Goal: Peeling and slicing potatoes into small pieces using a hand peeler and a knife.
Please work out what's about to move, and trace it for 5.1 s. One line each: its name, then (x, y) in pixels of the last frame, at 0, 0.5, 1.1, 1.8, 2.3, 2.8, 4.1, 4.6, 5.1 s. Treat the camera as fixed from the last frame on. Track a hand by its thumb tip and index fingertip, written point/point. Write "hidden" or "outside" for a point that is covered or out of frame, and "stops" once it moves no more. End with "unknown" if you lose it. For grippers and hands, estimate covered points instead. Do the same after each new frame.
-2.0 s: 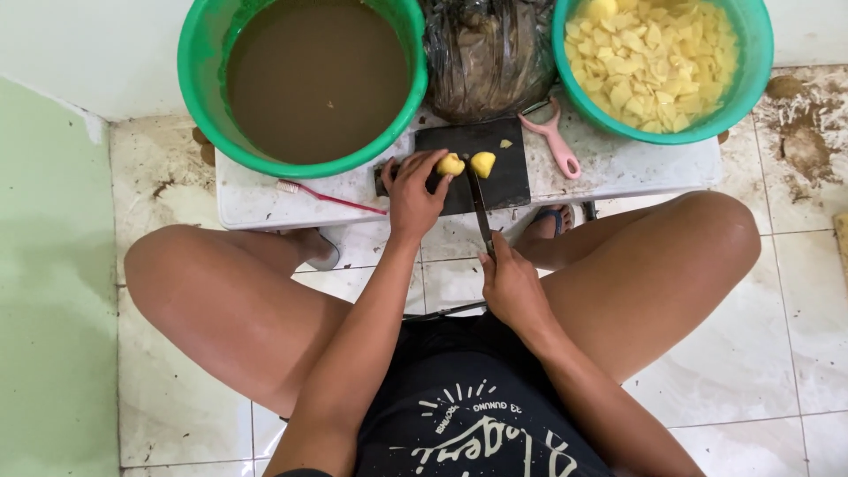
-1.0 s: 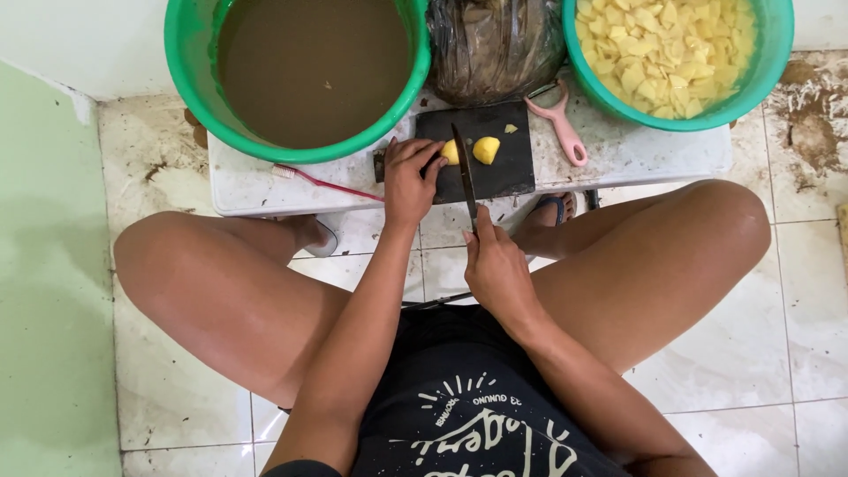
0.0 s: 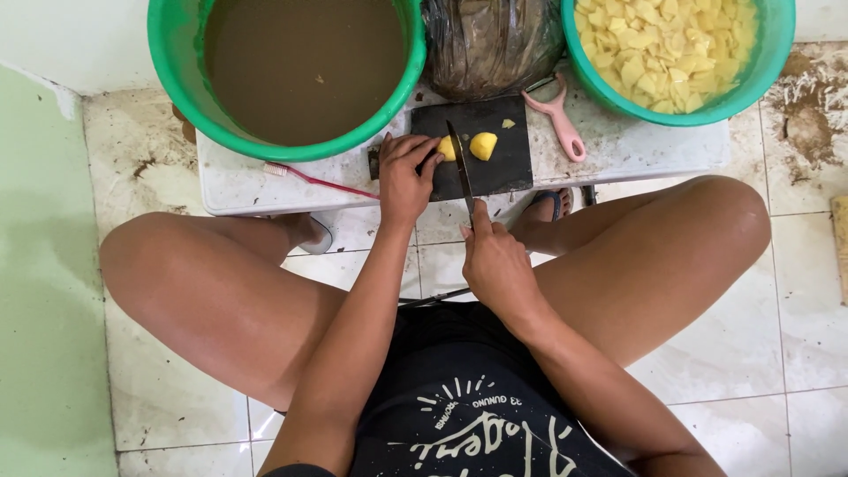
dark-bladed kitchen knife: (465, 183) (462, 185) (480, 186) (521, 185) (512, 200) (492, 186) (496, 188) (497, 202) (498, 206)
rounded peeled potato half: (448, 148) (454, 147) (449, 150) (442, 128) stops
left hand: (441, 151)/(438, 136) (439, 150)/(437, 137) (459, 163)/(443, 122) (463, 146)/(448, 113) (476, 160)/(471, 133) (472, 159)/(470, 139) (470, 164)/(469, 142) (495, 164)/(490, 139) (490, 163)/(490, 148)
right hand: (465, 229)/(480, 204) (458, 230)/(470, 208) (482, 232)/(495, 207) (516, 219)/(528, 199) (510, 243)/(523, 221) (490, 232)/(503, 208) (494, 227)/(506, 204) (494, 234)/(507, 213) (497, 238)/(508, 213)

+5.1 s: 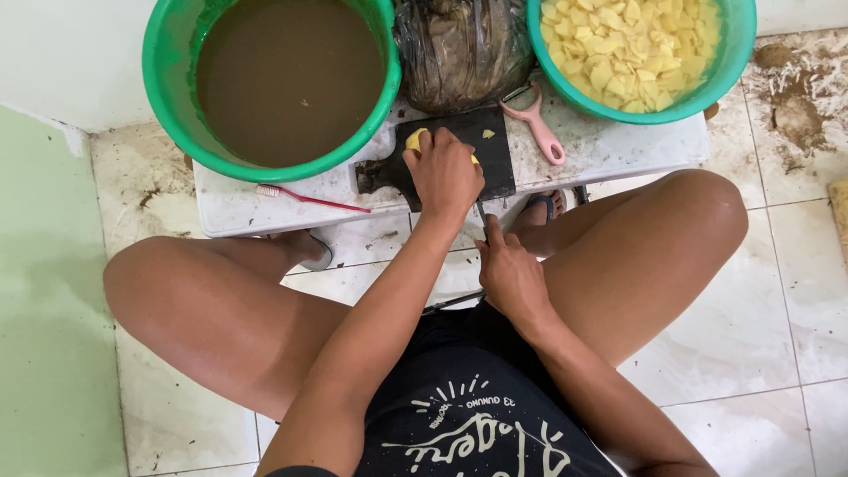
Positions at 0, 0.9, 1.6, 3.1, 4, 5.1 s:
dark-bladed kitchen knife: (481, 212) (492, 211) (501, 203) (469, 189) (467, 194) (500, 196)
tapered peeled potato piece: (473, 160) (462, 162) (459, 156) (454, 158) (457, 156) (464, 153)
left hand: (472, 171)/(471, 157) (466, 176)/(448, 151) (458, 167)/(449, 137) (446, 165)/(445, 145) (447, 162)/(446, 142) (465, 165)/(471, 145)
right hand: (481, 243)/(491, 218) (491, 257)/(504, 231) (495, 242)/(508, 215) (475, 230)/(482, 208) (470, 227)/(480, 222) (508, 229)/(516, 221)

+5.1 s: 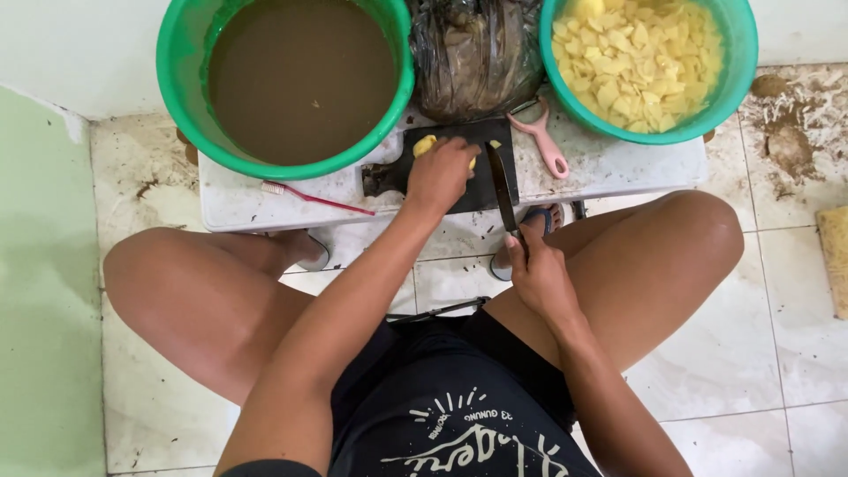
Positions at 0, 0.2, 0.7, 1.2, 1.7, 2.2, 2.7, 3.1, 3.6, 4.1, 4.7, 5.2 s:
dark-bladed kitchen knife: (505, 205) (505, 207) (503, 209) (483, 191) (467, 197) (476, 196) (484, 197) (471, 200) (477, 198) (500, 193) (504, 192) (502, 202)
tapered peeled potato piece: (470, 162) (464, 142) (453, 142) (453, 142) (443, 141) (444, 145) (444, 140) (443, 142) (438, 164) (440, 168) (435, 166) (447, 163)
left hand: (470, 173)/(478, 154) (469, 146)/(474, 129) (460, 162)/(436, 110) (425, 156)/(422, 128) (443, 155)/(439, 137) (444, 159)/(443, 154) (448, 148)/(446, 141) (444, 149)/(444, 142) (434, 175)/(434, 167) (437, 177)/(435, 168) (433, 175)/(433, 162) (442, 169)/(440, 164)
right hand: (512, 239)/(519, 231) (512, 239)/(517, 231) (508, 239)/(513, 231) (480, 226)/(492, 212) (461, 226)/(475, 210) (473, 230)/(485, 213) (482, 232)/(491, 215) (471, 237)/(480, 216) (476, 235)/(484, 214) (498, 228)/(507, 212) (503, 225)/(507, 212) (505, 238)/(511, 225)

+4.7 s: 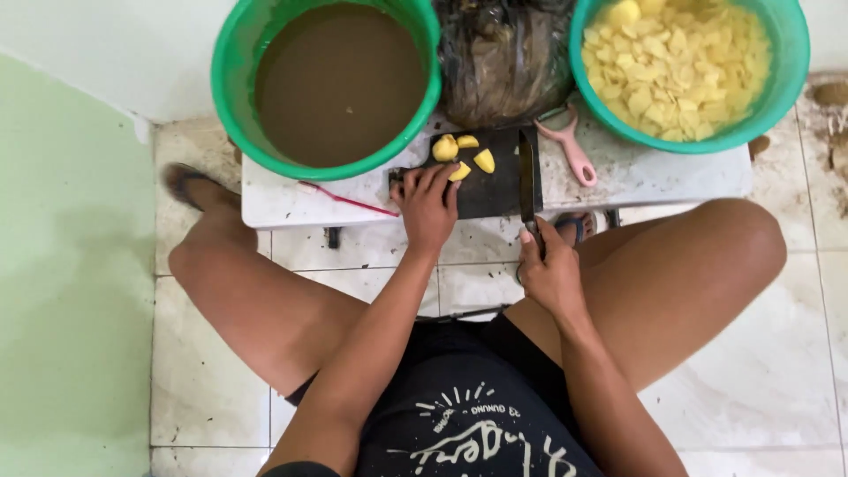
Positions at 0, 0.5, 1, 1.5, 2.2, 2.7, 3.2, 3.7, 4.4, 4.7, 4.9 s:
dark-bladed kitchen knife: (527, 199) (526, 209) (519, 210) (513, 208) (508, 206) stops
tapered peeled potato piece: (460, 171) (471, 169) (477, 168) (476, 170) (474, 173) (485, 181) (485, 186) (480, 185) stops
left hand: (457, 180)/(458, 167) (466, 175)/(464, 169) (490, 163)/(483, 153) (471, 149)/(470, 148) (477, 177)/(470, 169) (477, 184)/(480, 175) (486, 193)/(478, 173) (477, 190)/(475, 176) (475, 182)/(475, 172) (475, 185)/(474, 176) (475, 187)/(472, 181)
right hand: (525, 232)/(530, 219) (527, 245)/(534, 232) (526, 246)/(528, 233) (519, 245)/(522, 232) (515, 243)/(520, 231) (514, 245)/(518, 231) stops

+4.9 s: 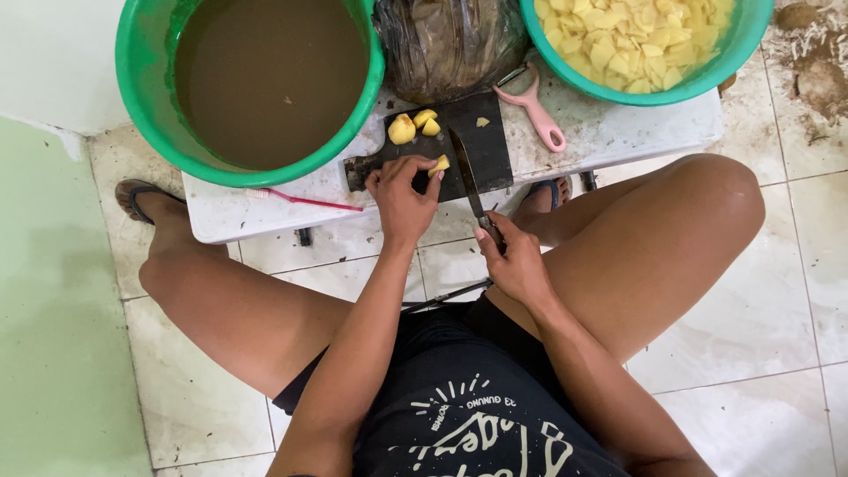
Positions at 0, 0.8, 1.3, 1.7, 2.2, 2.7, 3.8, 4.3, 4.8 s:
dark-bladed kitchen knife: (472, 191) (473, 201) (472, 206) (473, 210) (480, 206) (477, 204) (472, 206) (473, 212) (480, 213)
right hand: (480, 231)/(484, 214) (481, 240)/(488, 220) (482, 257)/(491, 232) (483, 257)/(490, 232) (488, 248)/(496, 227) (486, 247)/(492, 227) (481, 255)/(491, 234) (486, 263)/(494, 239) (495, 262)/(503, 236)

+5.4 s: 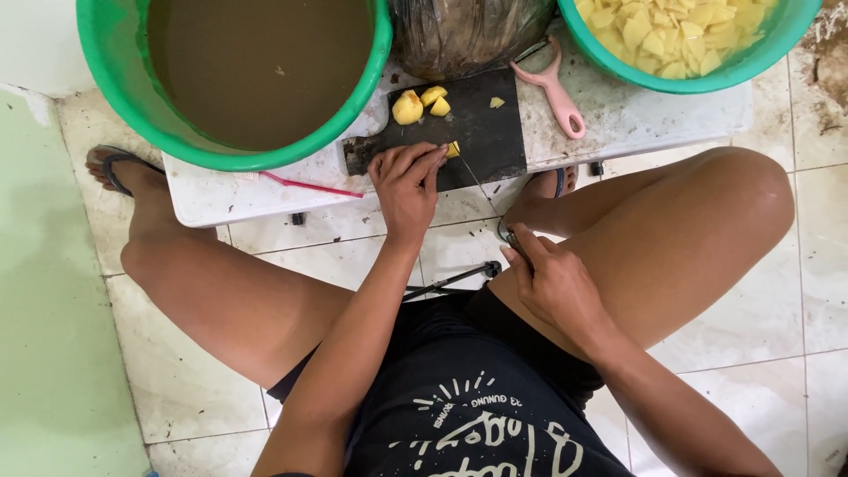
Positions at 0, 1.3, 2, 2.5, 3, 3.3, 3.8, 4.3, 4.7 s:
dark-bladed kitchen knife: (489, 201) (496, 195) (486, 198) (479, 187) (490, 192) (494, 186) (493, 184) (501, 195) (488, 199)
left hand: (436, 154)/(445, 148) (437, 156)/(444, 152) (435, 156)/(441, 153) (437, 155)/(442, 154) (439, 157)/(441, 157) (443, 161)/(440, 157) (486, 167)/(475, 144) (444, 154)/(444, 144) (435, 151)/(437, 144)
right hand: (507, 252)/(513, 228) (510, 244)/(517, 217) (502, 245)/(508, 220) (491, 225)/(494, 203) (509, 234)/(513, 212) (510, 233)/(514, 200) (512, 236)/(512, 206) (514, 237)/(519, 209) (505, 243)/(508, 213)

